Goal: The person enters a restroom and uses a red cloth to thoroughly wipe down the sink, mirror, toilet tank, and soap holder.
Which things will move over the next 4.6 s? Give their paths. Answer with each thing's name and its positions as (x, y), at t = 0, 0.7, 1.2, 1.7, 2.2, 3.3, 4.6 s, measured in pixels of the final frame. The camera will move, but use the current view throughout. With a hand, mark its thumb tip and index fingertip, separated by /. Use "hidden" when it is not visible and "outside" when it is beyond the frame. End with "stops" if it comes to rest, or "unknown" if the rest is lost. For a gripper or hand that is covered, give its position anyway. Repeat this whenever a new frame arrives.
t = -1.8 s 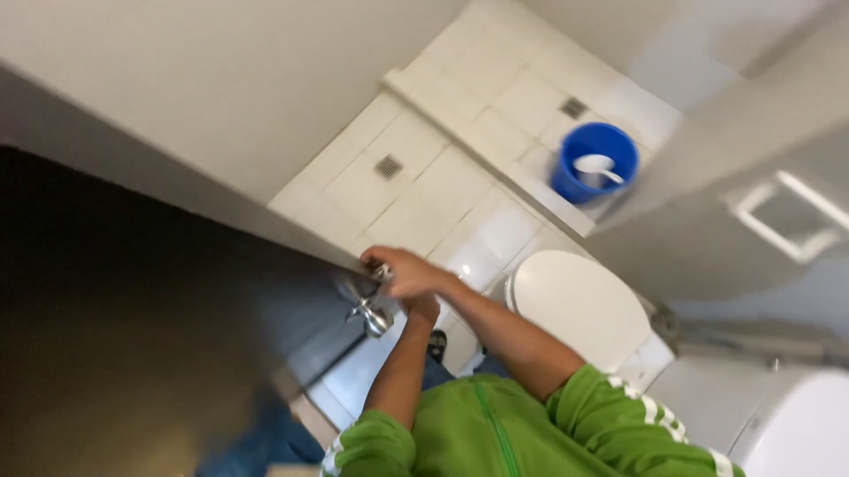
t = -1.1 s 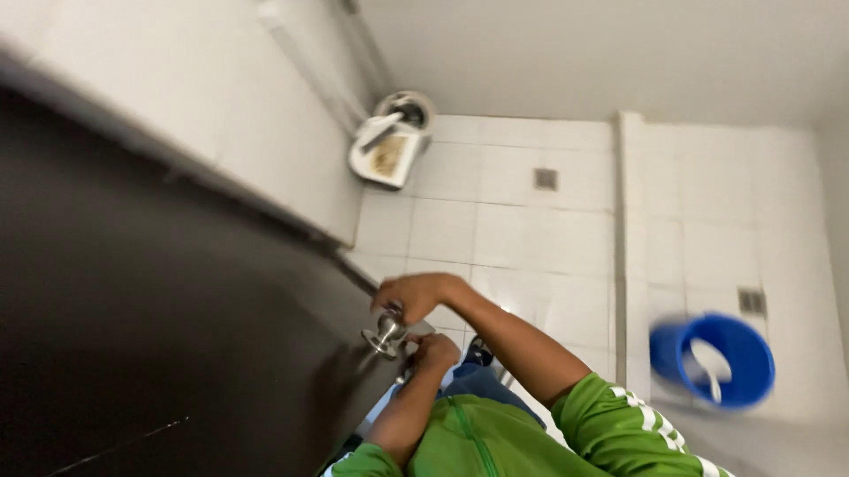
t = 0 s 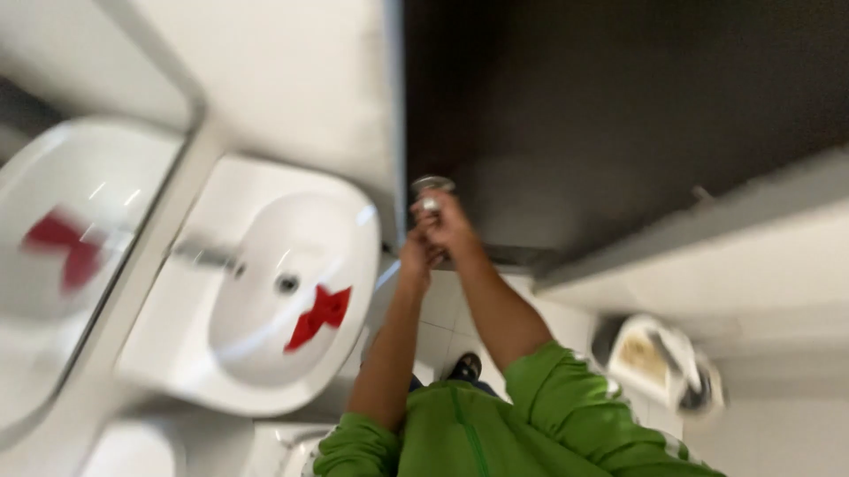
dark door with silver knob: (597, 119) (550, 154) (554, 182) (557, 166) stops
left hand: (427, 225)/(435, 221) (346, 290)/(352, 286) (299, 313)/(312, 308) (260, 361)/(271, 353) (224, 367)/(234, 357) (229, 329)/(241, 317) (291, 316)/(302, 326)
right hand: (426, 195)/(423, 196) (467, 149)/(447, 156) (464, 151)/(462, 154) (464, 154)/(506, 140) (387, 222)/(374, 207) (298, 235)/(287, 247) (319, 315)/(311, 309)

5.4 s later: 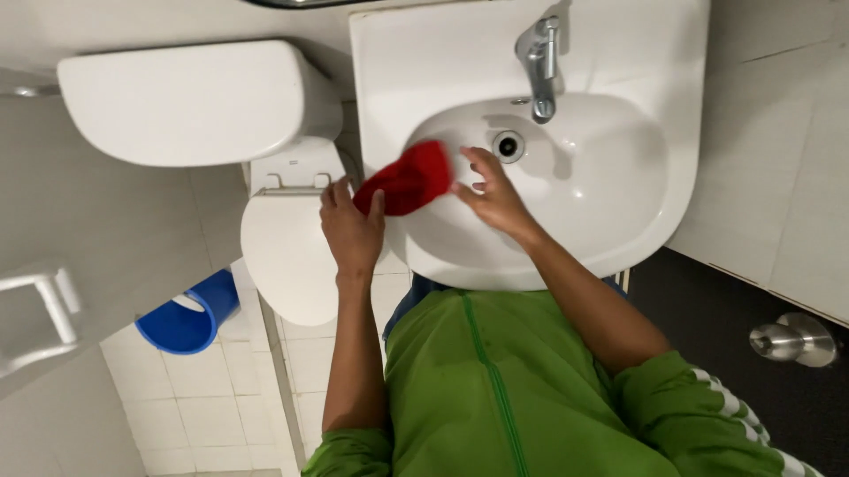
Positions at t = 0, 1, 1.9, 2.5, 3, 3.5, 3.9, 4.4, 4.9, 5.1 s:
red cloth: (405, 182) (406, 58) (398, 196) (373, 131) (353, 98) (363, 86) (354, 94) (351, 91) (377, 108) (391, 128)
left hand: (384, 191)/(357, 183) (404, 91)/(391, 45) (395, 235)/(382, 199) (414, 108)/(384, 110) (389, 111)/(359, 105) (373, 141)/(353, 118) (379, 124)/(364, 91) (403, 113)/(402, 71) (398, 154)/(384, 119) (387, 176)/(375, 152)
right hand: (451, 189)/(459, 153) (395, 90)/(391, 46) (394, 234)/(379, 201) (386, 137)/(397, 90) (316, 108)/(343, 102) (371, 109)/(336, 94) (362, 92)/(344, 79) (370, 122)/(354, 101) (395, 136)/(386, 117) (395, 171)/(384, 153)

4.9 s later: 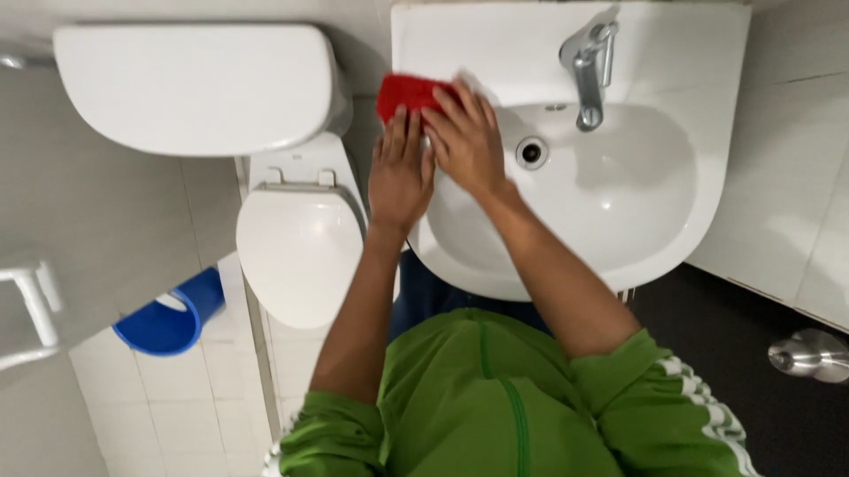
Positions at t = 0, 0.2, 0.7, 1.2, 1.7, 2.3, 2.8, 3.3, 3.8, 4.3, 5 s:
red cloth: (415, 101) (427, 123) (417, 155) (410, 179) (430, 252) (418, 215) (466, 262) (432, 206) (431, 144) (419, 142) (428, 86)
left hand: (431, 151)/(419, 113) (416, 173)/(405, 148) (420, 161)/(392, 156) (416, 185)/(402, 172) (432, 241)/(410, 232) (427, 199)/(399, 192) (463, 249)/(408, 242) (425, 188)/(393, 192) (438, 121)/(394, 129) (410, 120)/(391, 108) (413, 79)/(403, 93)
right hand: (427, 132)/(420, 111) (425, 168)/(417, 149) (422, 185)/(420, 173) (425, 206)/(417, 196) (452, 272)/(457, 269) (435, 242)/(431, 207) (487, 283)/(481, 260) (441, 250)/(435, 217) (428, 193)/(434, 154) (397, 197)/(436, 151) (412, 151)/(414, 79)

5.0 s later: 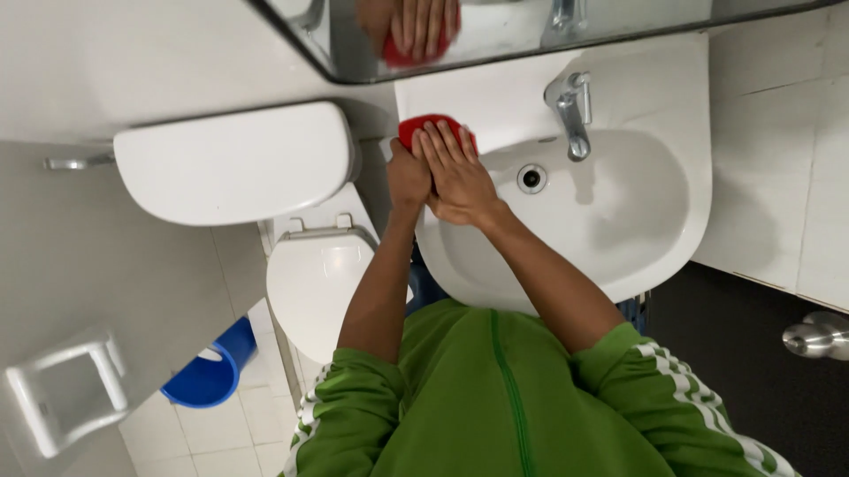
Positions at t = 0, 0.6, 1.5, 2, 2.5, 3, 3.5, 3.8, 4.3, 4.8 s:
red cloth: (432, 135) (427, 138) (431, 108) (429, 184) (437, 133) (474, 115) (437, 128) (420, 188) (435, 129) (479, 116)
left hand: (419, 131)/(411, 142) (409, 140)/(410, 149) (410, 104)/(411, 122) (416, 182)/(418, 184) (441, 142)/(421, 113) (511, 122)/(499, 85) (441, 162)/(425, 128) (423, 216)/(402, 188) (442, 162)/(424, 126) (510, 133)/(504, 93)
right hand: (425, 193)/(421, 132) (420, 200)/(410, 137) (416, 166)/(414, 107) (432, 241)/(417, 188) (455, 191)/(443, 141) (509, 157)/(515, 105) (442, 173)/(438, 135) (433, 235)/(411, 192) (441, 175)/(432, 137) (508, 151)/(512, 107)

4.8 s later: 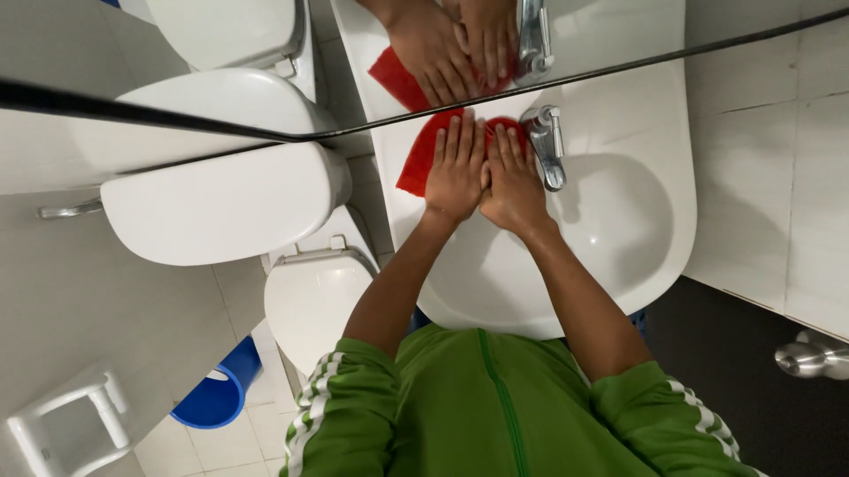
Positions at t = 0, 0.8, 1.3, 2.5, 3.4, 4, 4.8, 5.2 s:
red cloth: (458, 148) (416, 195) (440, 164) (422, 175) (426, 156) (467, 163) (478, 160) (513, 160)
left hand: (489, 164)/(480, 124) (426, 236)/(408, 199) (465, 202)/(443, 148) (446, 242)/(408, 195) (480, 216)/(436, 155) (501, 233)/(482, 165) (520, 229)/(496, 159) (553, 233)/(530, 167)
right hand: (488, 181)/(489, 138) (436, 243)/(414, 197) (465, 198)/(453, 154) (423, 215)/(410, 169) (431, 166)/(431, 133) (472, 182)/(486, 143) (490, 178)/(498, 143) (522, 187)/(529, 151)

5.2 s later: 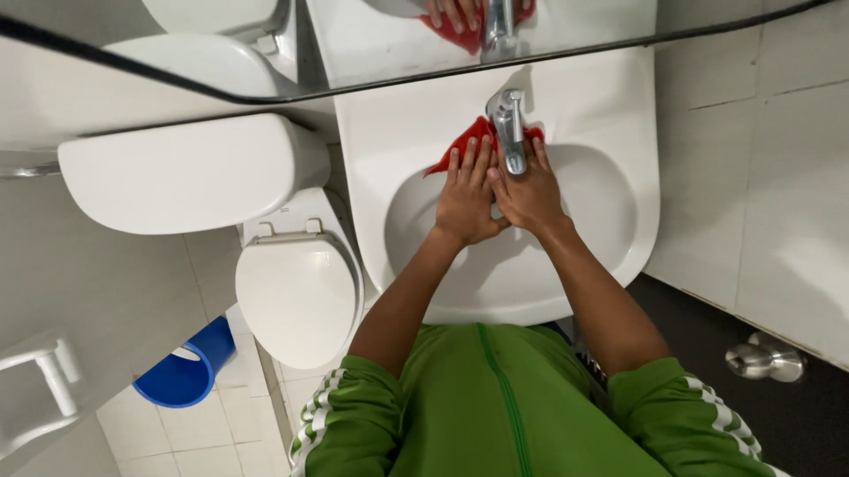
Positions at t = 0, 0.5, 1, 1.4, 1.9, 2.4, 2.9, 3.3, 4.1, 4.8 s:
red cloth: (480, 143) (537, 119) (547, 123) (572, 98) (623, 207) (631, 134) (570, 111) (618, 211) (548, 295) (394, 282)
left hand: (517, 220)/(498, 152) (547, 200)/(528, 147) (546, 194)/(526, 140) (580, 191)/(563, 124) (602, 270)/(608, 226) (588, 202)/(600, 153) (560, 200)/(559, 149) (585, 232)/(589, 188) (519, 287)/(497, 285) (401, 288)/(351, 279)
right hand: (488, 171)/(497, 135) (525, 139)/(526, 101) (531, 145)/(534, 113) (561, 115)/(570, 85) (611, 213)/(631, 189) (600, 144)/(628, 117) (543, 137)/(554, 96) (627, 213)/(647, 192) (543, 302)/(544, 284) (413, 312)/(404, 275)

